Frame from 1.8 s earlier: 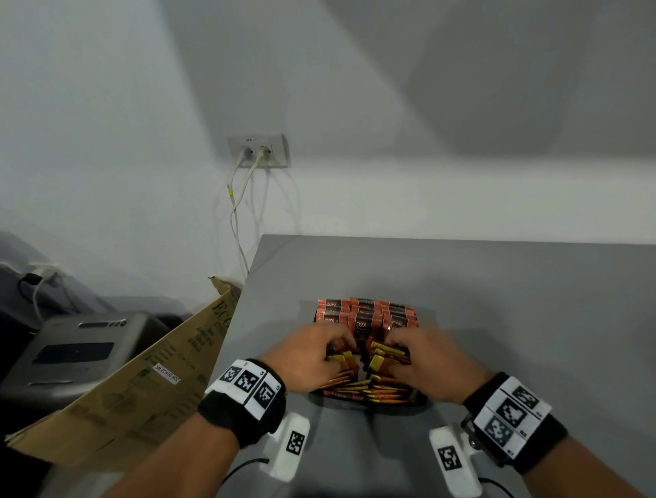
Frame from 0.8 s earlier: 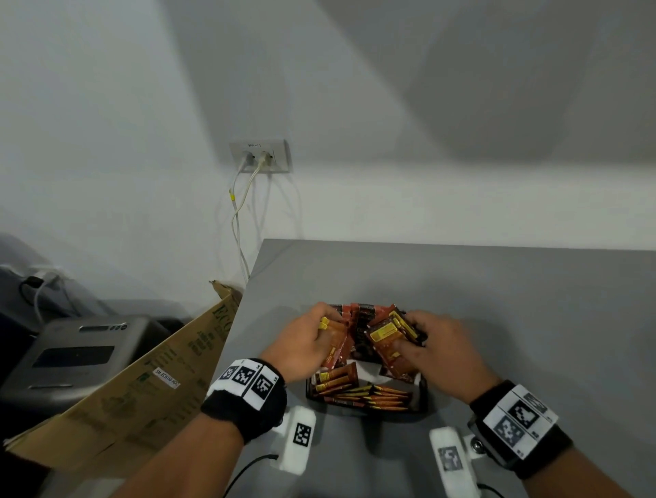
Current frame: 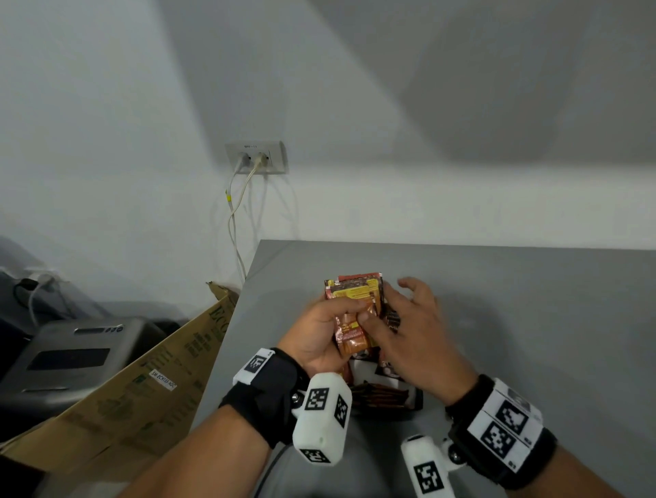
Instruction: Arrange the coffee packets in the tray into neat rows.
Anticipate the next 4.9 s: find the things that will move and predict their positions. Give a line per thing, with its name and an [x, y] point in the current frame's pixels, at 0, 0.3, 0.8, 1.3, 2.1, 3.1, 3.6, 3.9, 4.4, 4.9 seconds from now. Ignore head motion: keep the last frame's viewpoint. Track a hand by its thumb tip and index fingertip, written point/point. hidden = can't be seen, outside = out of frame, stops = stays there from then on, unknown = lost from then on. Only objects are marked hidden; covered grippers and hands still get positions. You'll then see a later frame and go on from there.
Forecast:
bunch of orange coffee packets: [353, 311] [358, 323] [353, 311] [344, 313] [352, 301] [330, 284] [339, 280] [326, 276] [341, 293] [322, 286]
stack of red and black coffee packets: hidden hidden hidden [394, 289] [374, 313] [363, 261] [377, 298] [367, 273] [389, 297] [385, 296]
left hand: [369, 305]/[379, 287] [375, 312]/[382, 299] [366, 303]/[365, 274] [355, 309]/[357, 280] [365, 316]/[367, 274] [360, 286]/[342, 261] [362, 294]/[357, 259] [352, 277]/[337, 255] [358, 294]/[353, 270] [346, 286]/[338, 269]
right hand: [361, 315]/[363, 282] [356, 371]/[349, 268] [361, 313]/[359, 268] [398, 292]/[396, 285] [356, 282]/[349, 310] [380, 271]/[376, 281] [393, 313]/[399, 317] [373, 275]/[373, 275] [383, 300]/[375, 280] [383, 302]/[370, 286]

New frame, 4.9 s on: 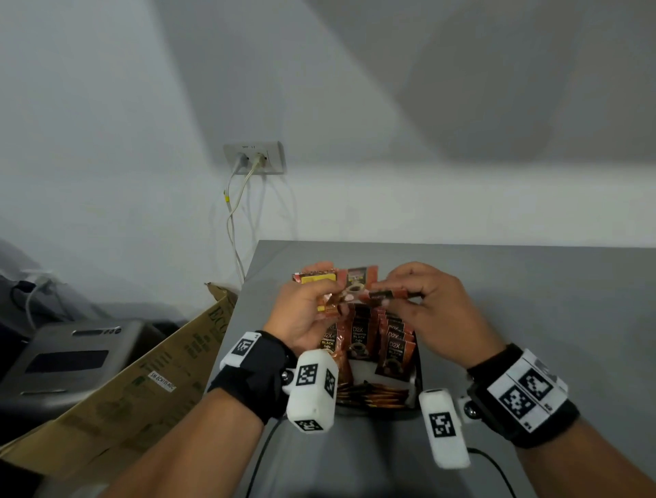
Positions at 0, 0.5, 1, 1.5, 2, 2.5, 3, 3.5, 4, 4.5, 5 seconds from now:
bunch of orange coffee packets: [322, 286] [331, 281] [340, 290] [320, 289] [337, 281] [339, 290] [325, 285] [323, 283] [354, 289] [339, 288] [329, 312]
stack of red and black coffee packets: [384, 296] [372, 292] [398, 284] [397, 294] [380, 293] [396, 289] [382, 305] [382, 307] [381, 320] [402, 293] [393, 290]
left hand: [346, 286]/[337, 269] [356, 290]/[344, 264] [349, 292]/[344, 268] [342, 286]/[333, 272] [358, 289]/[350, 265] [356, 293]/[349, 267] [346, 285]/[349, 283] [342, 298]/[336, 276] [365, 300]/[371, 274] [348, 291]/[345, 270] [348, 287]/[356, 292]
right hand: [383, 302]/[369, 286] [388, 290]/[373, 277] [393, 289]/[389, 270] [384, 301]/[380, 293] [378, 272]/[364, 277] [388, 291]/[380, 274] [372, 313]/[370, 310] [376, 317]/[369, 311] [382, 294]/[361, 304] [396, 295]/[385, 278] [387, 297]/[384, 288]

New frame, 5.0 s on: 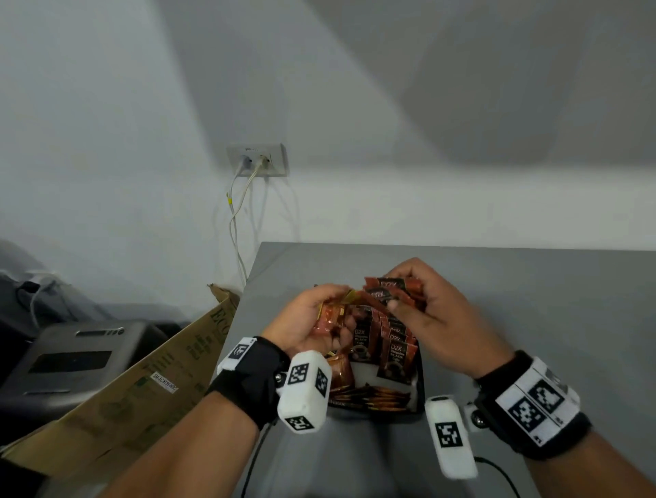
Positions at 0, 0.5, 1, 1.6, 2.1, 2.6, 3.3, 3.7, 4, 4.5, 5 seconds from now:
bunch of orange coffee packets: [331, 314] [336, 283] [345, 290] [329, 293] [335, 284] [344, 291] [384, 305] [369, 301] [360, 303] [363, 316] [358, 303]
stack of red and black coffee packets: [395, 293] [385, 298] [408, 290] [393, 294] [386, 293] [416, 290] [387, 305] hidden hidden hidden hidden
left hand: [350, 290]/[358, 295] [365, 296]/[354, 271] [349, 295]/[353, 275] [347, 293]/[347, 276] [358, 289]/[348, 263] [348, 294]/[340, 272] [388, 310]/[360, 262] [376, 316]/[392, 301] [370, 318]/[383, 297] [378, 320]/[386, 299] [376, 320]/[373, 271]
right hand: [388, 300]/[385, 291] [389, 306]/[377, 283] [400, 286]/[396, 273] [382, 302]/[379, 287] [394, 287]/[380, 273] [408, 296]/[407, 277] [388, 308]/[376, 284] [382, 307]/[369, 287] [363, 335]/[376, 248] [359, 352]/[344, 292] [380, 301]/[365, 277]

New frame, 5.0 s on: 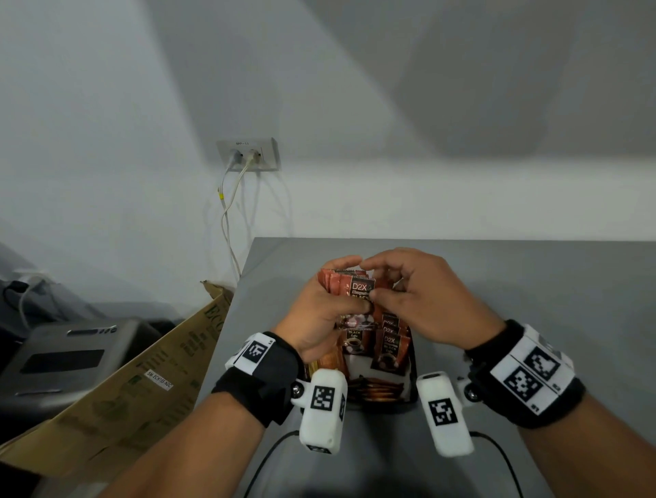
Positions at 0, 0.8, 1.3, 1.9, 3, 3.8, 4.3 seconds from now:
bunch of orange coffee packets: [351, 296] [317, 304] [319, 307] [317, 309] [295, 296] [309, 313] [324, 327]
left hand: [368, 312]/[366, 264] [336, 302]/[330, 283] [339, 305]/[334, 290] [339, 310]/[332, 294] [313, 300]/[308, 288] [319, 326]/[320, 301] [326, 353]/[327, 348]
right hand: [372, 293]/[357, 269] [395, 355]/[392, 341] [403, 379]/[396, 369] [393, 372]/[391, 360] [372, 312]/[366, 307] [375, 326]/[359, 323] [379, 322]/[364, 322]

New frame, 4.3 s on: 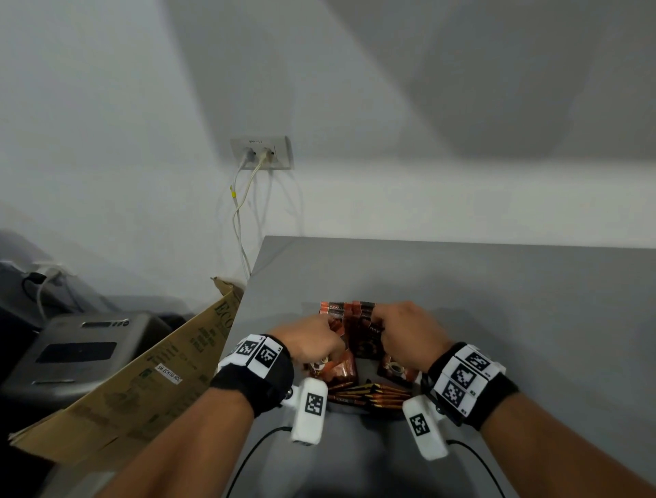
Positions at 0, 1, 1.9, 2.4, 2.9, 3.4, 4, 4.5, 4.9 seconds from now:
bunch of orange coffee packets: [334, 331] [332, 347] [332, 348] [331, 345] [334, 355] [336, 365] [325, 334] [328, 311] [296, 305]
red and black coffee packet: hidden hidden hidden hidden hidden hidden [360, 351] [383, 305] [336, 325]
left hand: [336, 357]/[337, 352] [326, 367]/[343, 355] [332, 370]/[345, 350] [331, 364]/[342, 346] [327, 386]/[343, 351] [334, 382]/[347, 354] [320, 347]/[334, 325] [346, 315]/[342, 298] [304, 315]/[310, 297]
right hand: [391, 327]/[375, 326] [382, 330]/[360, 331] [389, 377]/[396, 338] [392, 377]/[404, 351] [352, 377]/[355, 378] [353, 377]/[353, 386] [361, 356]/[349, 352] [399, 302]/[392, 300] [350, 332]/[343, 334]

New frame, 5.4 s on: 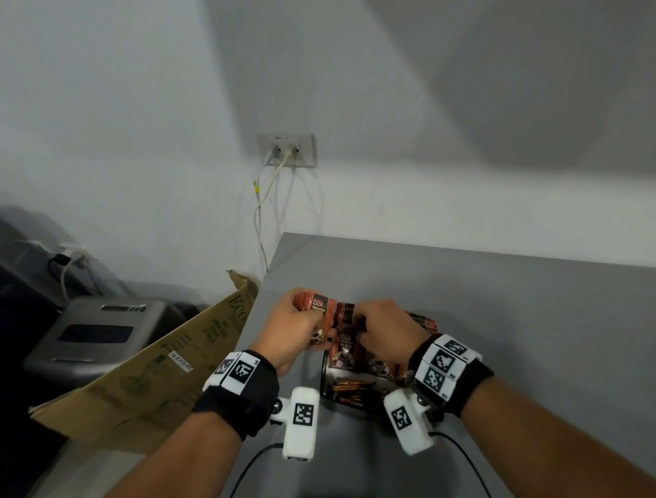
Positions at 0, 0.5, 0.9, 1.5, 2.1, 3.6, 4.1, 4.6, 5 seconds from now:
bunch of orange coffee packets: [318, 313] [308, 303] [305, 309] [315, 320] [326, 313] [346, 323] [368, 320] [341, 324] [353, 335]
red and black coffee packet: [347, 329] [363, 326] [343, 336] [345, 331] hidden hidden hidden hidden hidden
red and black coffee packet: hidden hidden hidden hidden hidden hidden [391, 327] [418, 363] [417, 368]
left hand: [321, 324]/[327, 304] [325, 312]/[322, 301] [319, 318]/[319, 305] [320, 325]/[323, 307] [334, 325]/[337, 306] [360, 331]/[361, 313] [386, 334]/[388, 309] [342, 332]/[354, 315] [360, 345]/[359, 324]
right hand: [365, 331]/[357, 330] [367, 314]/[362, 311] [352, 341]/[346, 339] [364, 331]/[351, 330] [395, 340]/[388, 339] [433, 352]/[417, 353] [406, 326]/[401, 315] [425, 362]/[418, 353] [423, 365]/[422, 356]

